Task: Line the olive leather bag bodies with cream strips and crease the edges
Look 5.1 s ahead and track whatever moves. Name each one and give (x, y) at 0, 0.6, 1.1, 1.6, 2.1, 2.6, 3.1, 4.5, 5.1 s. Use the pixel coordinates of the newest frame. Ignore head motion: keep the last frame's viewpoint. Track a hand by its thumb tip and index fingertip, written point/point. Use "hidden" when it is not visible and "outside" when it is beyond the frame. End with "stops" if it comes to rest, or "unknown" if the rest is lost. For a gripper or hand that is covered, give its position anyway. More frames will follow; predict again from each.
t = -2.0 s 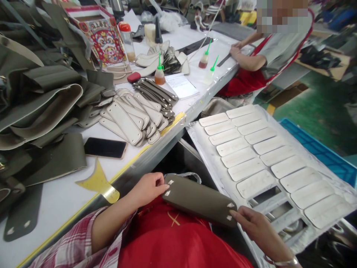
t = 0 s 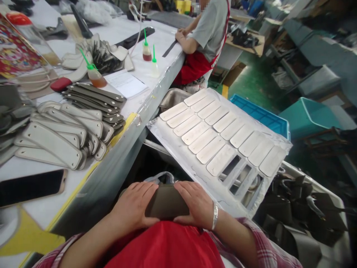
olive leather bag with studded base: (166, 203) (164, 205) (165, 211) (162, 217) (162, 213) (159, 202) (162, 200) (163, 187) (164, 199)
left hand: (157, 218)/(158, 187) (158, 219)/(159, 189) (157, 209)/(162, 189) (143, 230)/(150, 212) (162, 232)/(167, 216) (193, 197)/(194, 188) (195, 193)/(195, 190) (196, 187)/(197, 188) (197, 189)/(196, 189)
right hand: (175, 223)/(174, 186) (171, 227)/(172, 185) (169, 235)/(170, 190) (178, 242)/(176, 209) (187, 240)/(186, 218) (200, 200)/(196, 190) (202, 199)/(197, 186) (200, 190)/(198, 185) (198, 191)/(195, 188)

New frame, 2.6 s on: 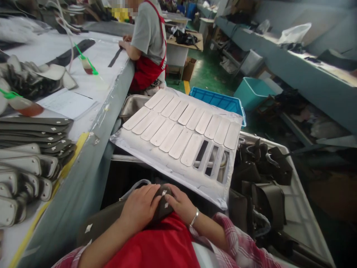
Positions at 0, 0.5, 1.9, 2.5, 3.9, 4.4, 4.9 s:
olive leather bag with studded base: (123, 216) (124, 213) (126, 199) (129, 210) (128, 229) (123, 243) (126, 234)
left hand: (159, 196)/(160, 186) (160, 191)/(161, 188) (162, 185)/(163, 185) (161, 187)/(162, 187) (70, 246)/(81, 226) (70, 253)/(80, 228) (70, 255)/(78, 226)
right hand: (166, 196)/(163, 187) (167, 194)/(163, 183) (166, 186)/(165, 182) (163, 188)/(162, 186) (162, 204)/(161, 192) (160, 222)/(162, 207) unknown

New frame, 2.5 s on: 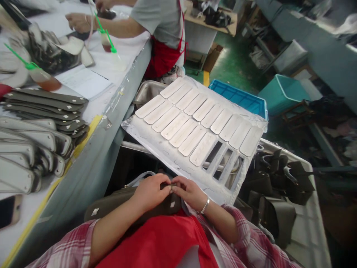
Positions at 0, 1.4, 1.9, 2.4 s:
olive leather bag with studded base: (134, 204) (131, 222) (125, 237) (129, 226)
left hand: (170, 186)/(171, 186) (75, 229)/(88, 210) (75, 235)/(86, 211) (75, 238)/(84, 210)
right hand: (171, 188)/(170, 185) (169, 206)/(168, 191) (166, 228)/(169, 210) unknown

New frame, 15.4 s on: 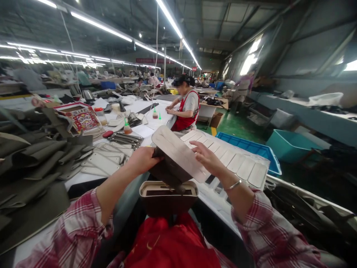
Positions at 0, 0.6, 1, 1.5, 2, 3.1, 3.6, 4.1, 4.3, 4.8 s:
open olive leather bag body: (168, 201) (169, 201) (166, 203) (163, 188) (168, 196) (161, 203) (163, 204) (163, 206) (166, 206) (169, 217)
dark bag insert with cream base: (177, 156) (175, 162) (174, 167) (169, 169) (170, 173) (161, 190) (163, 192) (165, 193) (168, 194) (171, 204)
left hand: (163, 158)/(157, 160) (160, 164)/(157, 163) (158, 171)/(155, 172) (154, 169)/(153, 174) (154, 183)/(154, 186) (145, 186)/(142, 188) (146, 190)/(145, 187) (157, 196)/(159, 189) (167, 211)/(166, 198) (161, 219)/(168, 207)
right hand: (191, 157)/(188, 144) (179, 177)/(185, 154) (180, 183)/(182, 160) (180, 178)/(177, 157) (185, 182)/(180, 163) (175, 202)/(167, 184) (178, 205)/(169, 186) (175, 205)/(167, 187) (177, 207)/(169, 188) (179, 221)/(172, 198)

